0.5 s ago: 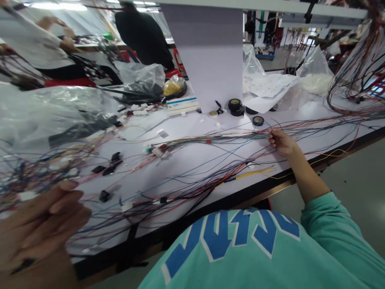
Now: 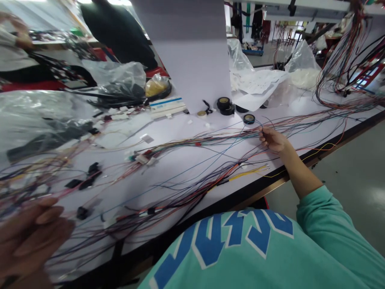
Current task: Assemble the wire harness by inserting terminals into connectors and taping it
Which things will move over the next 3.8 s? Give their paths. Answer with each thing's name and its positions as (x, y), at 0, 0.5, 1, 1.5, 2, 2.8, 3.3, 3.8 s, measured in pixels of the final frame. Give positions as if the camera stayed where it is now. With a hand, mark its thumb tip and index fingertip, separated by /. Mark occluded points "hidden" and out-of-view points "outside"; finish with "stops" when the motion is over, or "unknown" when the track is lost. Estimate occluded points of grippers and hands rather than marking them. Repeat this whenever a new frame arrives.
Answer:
thin blue wire with terminal: (214, 157) (225, 152) (255, 137) (233, 129) (212, 142) (196, 126) (166, 143) (112, 174)
right hand: (260, 130)/(261, 130) (259, 133)/(256, 132) (257, 139)/(253, 134) (267, 130)/(262, 131) (263, 130)/(261, 133) (268, 130)/(266, 132) unknown

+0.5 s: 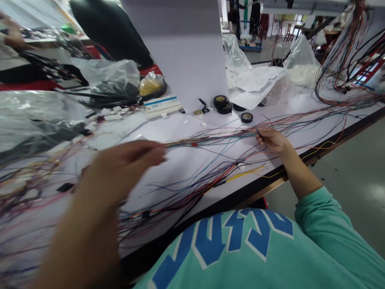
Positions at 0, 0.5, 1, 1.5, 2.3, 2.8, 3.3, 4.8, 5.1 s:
thin blue wire with terminal: (221, 153) (253, 136) (229, 129) (208, 142) (191, 126) (159, 144) (100, 179) hidden hidden
right hand: (256, 132)/(253, 131) (255, 138)/(251, 133) (265, 129)/(260, 129) (261, 129)/(259, 131) (267, 128)/(264, 131) unknown

